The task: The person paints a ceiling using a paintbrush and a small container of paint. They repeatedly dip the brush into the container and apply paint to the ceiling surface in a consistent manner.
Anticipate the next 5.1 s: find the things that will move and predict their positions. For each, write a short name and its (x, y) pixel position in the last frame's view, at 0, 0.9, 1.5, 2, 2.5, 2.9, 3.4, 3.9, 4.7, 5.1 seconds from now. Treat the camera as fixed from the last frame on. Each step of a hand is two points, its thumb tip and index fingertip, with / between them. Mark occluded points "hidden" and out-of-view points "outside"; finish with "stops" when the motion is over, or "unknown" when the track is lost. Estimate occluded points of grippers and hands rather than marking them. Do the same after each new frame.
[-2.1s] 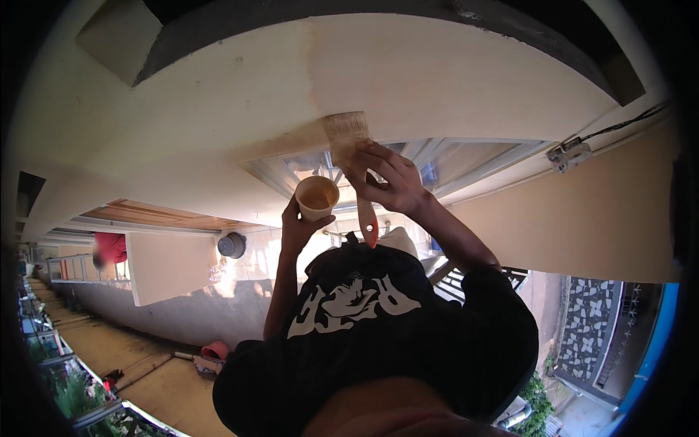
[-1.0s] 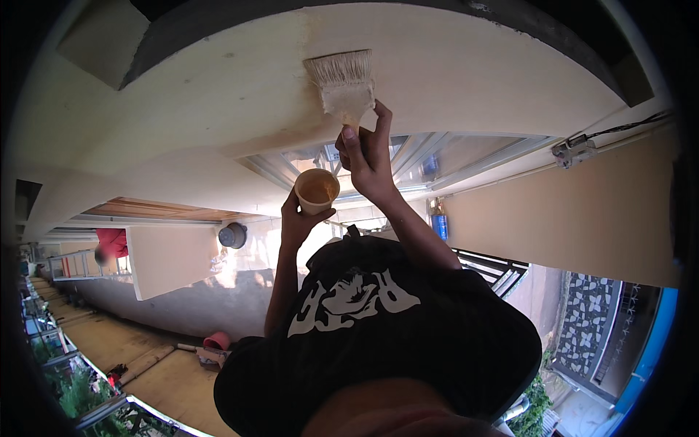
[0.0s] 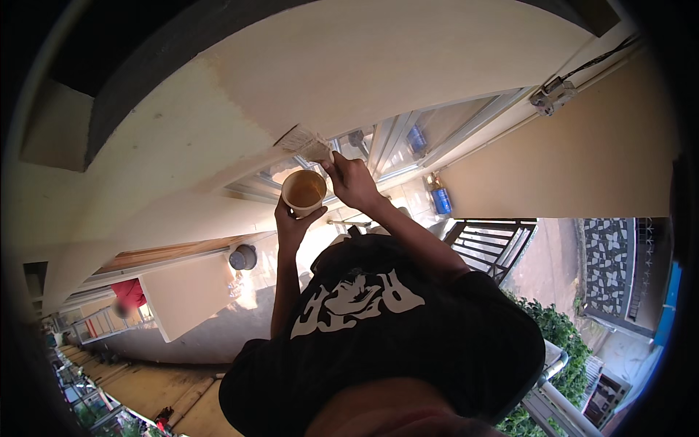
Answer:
paintbrush with orange handle: (317, 152) (375, 133) (328, 163) (482, 103) (499, 113) (425, 130) (433, 136) (431, 123) (434, 128) (429, 132)
small paint cup: (304, 191) (295, 190) (310, 190) (315, 181) (351, 171) (346, 171) (348, 172) (359, 172) stops
left hand: (325, 208)/(301, 184) (318, 206)/(294, 183) (331, 207)/(310, 180) (333, 202)/(316, 174) (364, 193)/(354, 164) (360, 195)/(349, 166) (364, 194)/(352, 166) (372, 194)/(361, 164) stops
right hand: (325, 167)/(333, 173) (388, 145)/(399, 151) (352, 172)/(364, 172) (480, 115)/(481, 124) (498, 124)/(489, 131) (432, 134)/(425, 157) (440, 138)/(424, 145) (438, 127)/(422, 138) (434, 137)/(435, 146) (431, 142)/(431, 147)

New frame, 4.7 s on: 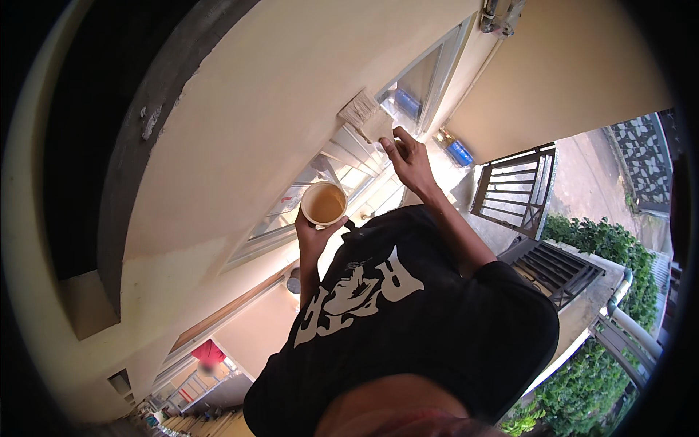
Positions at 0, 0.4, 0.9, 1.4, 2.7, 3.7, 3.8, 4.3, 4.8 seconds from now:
paintbrush with orange handle: (378, 127) (375, 133) (370, 126) (377, 132) (412, 99) (353, 146) (370, 132) (318, 188) (347, 147)
right hand: (379, 138)/(389, 143) (379, 145)/(387, 145) (372, 139)/(381, 141) (383, 143)/(395, 152) (412, 102)/(411, 113) (366, 156)/(377, 156) (384, 141)/(391, 141) (340, 194)/(351, 191) (362, 163)/(370, 164)

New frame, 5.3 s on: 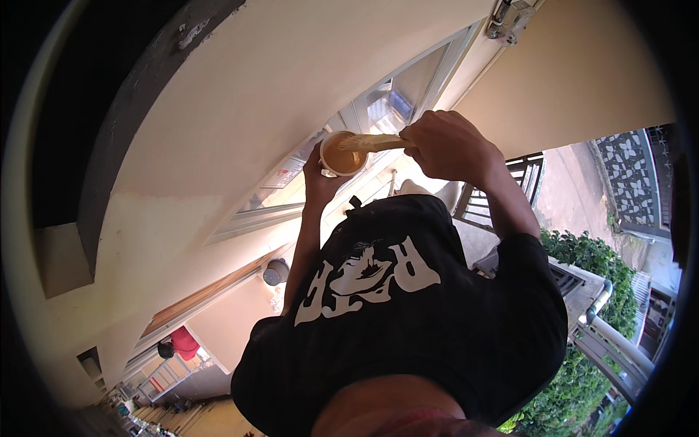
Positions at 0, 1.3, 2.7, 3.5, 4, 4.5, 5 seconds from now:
paintbrush with orange handle: (388, 142) (356, 153) (421, 87) (347, 138) (456, 49) (491, 39) (448, 60)
small paint cup: (343, 154) (354, 155) (346, 146) (336, 169) (330, 168) (329, 160) (338, 158)
left hand: (358, 168)/(335, 138) (372, 170)/(348, 138) (365, 163)/(339, 137) (356, 185)/(333, 159) (350, 184)/(327, 159) (352, 178)/(331, 154) (356, 178)/(337, 151)
right hand: (412, 147)/(416, 147) (374, 147)/(379, 148) (435, 108)/(431, 95) (377, 149)/(369, 138) (462, 71)/(458, 63) (497, 54)/(493, 49) (465, 72)/(459, 66)

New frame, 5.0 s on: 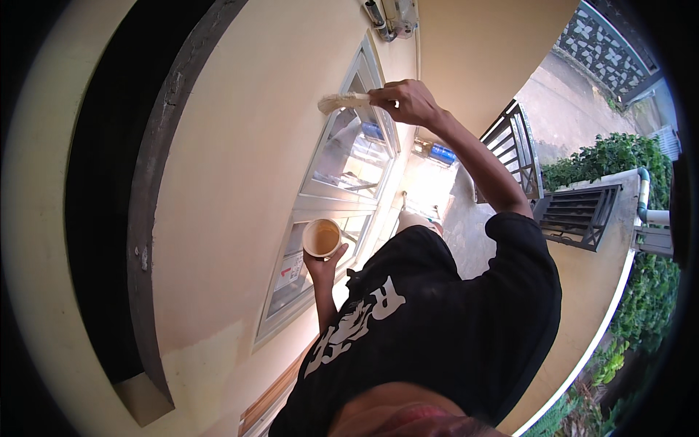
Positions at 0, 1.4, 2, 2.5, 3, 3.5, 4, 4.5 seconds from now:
paintbrush with orange handle: (358, 101) (299, 228) (315, 161) (376, 15) (366, 13) (356, 11) (385, 42) (369, 41)
small paint cup: (322, 238) (328, 259) (321, 251) (322, 247) (325, 242) (331, 234) (336, 242) (337, 234)
left hand: (346, 247)/(320, 232) (350, 261)/(323, 248) (346, 255)/(316, 244) (346, 249)/(318, 240) (349, 245)/(320, 236) (353, 241)/(324, 229) (359, 247)/(331, 233) (359, 243)/(331, 228)
right hand: (379, 102)/(372, 99) (335, 218)/(322, 206) (338, 161)/(337, 151) (393, 22)/(401, 25) outside/(387, 7) (367, 11)/(395, 27) (386, 39)/(409, 52) outside/(392, 21)

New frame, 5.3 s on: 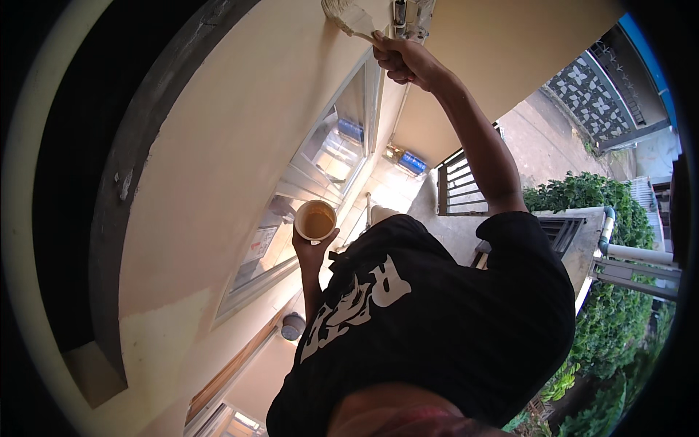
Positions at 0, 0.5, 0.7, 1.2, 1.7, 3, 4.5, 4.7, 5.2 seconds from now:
paintbrush with orange handle: (360, 24) (345, 36) (339, 41) (341, 33) (352, 114) (299, 67) (225, 138) (225, 115) (309, 0)
small paint cup: (316, 221) (303, 221) (308, 223) (306, 226) (309, 226) (310, 224) (301, 231) (306, 225) (298, 243)
left hand: (337, 228)/(310, 210) (323, 231)/(298, 213) (330, 232)/(303, 213) (329, 234)/(302, 215) (329, 235)/(302, 217) (329, 232)/(302, 213) (322, 242)/(299, 223) (322, 240)/(300, 218) (315, 255)/(290, 237)
right hand: (377, 35)/(391, 58) outside/(405, 25) (359, 47)/(375, 77) (359, 35)/(383, 65) (362, 115)/(373, 137) (315, 71)/(332, 106) (273, 131)/(285, 133) (264, 105)/(291, 101) outside

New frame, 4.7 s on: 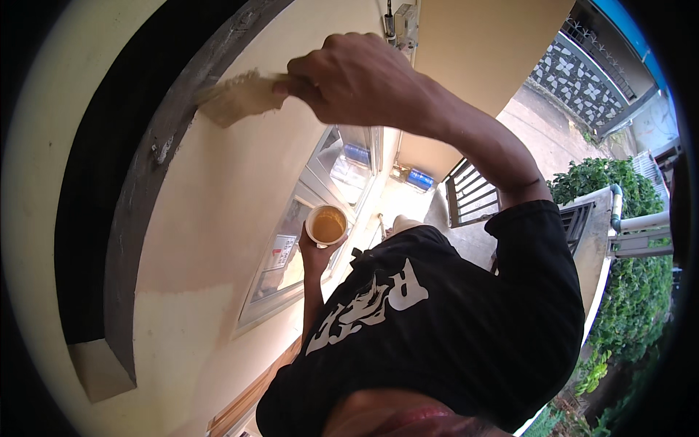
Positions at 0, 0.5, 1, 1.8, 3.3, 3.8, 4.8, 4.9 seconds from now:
paintbrush with orange handle: (262, 93) (322, 9) (323, 0) (294, 2) (296, 229) (262, 240) (314, 187) (319, 185)
small paint cup: (327, 225) (320, 244) (319, 237) (318, 237) (307, 230) (285, 244) (310, 221) (313, 219)
left hand: (344, 238)/(321, 219) (337, 255)/(312, 238) (336, 248)/(312, 234) (338, 244)/(311, 229) (325, 231)/(287, 225) (305, 234)/(266, 234) (335, 224)/(292, 217) (337, 225)/(295, 218)
right hand: (296, 82)/(316, 84) (335, 2)/outside outside outside (306, 212)/(300, 211) (267, 246)/(242, 228) (320, 181)/(326, 158) (328, 177)/(335, 157)

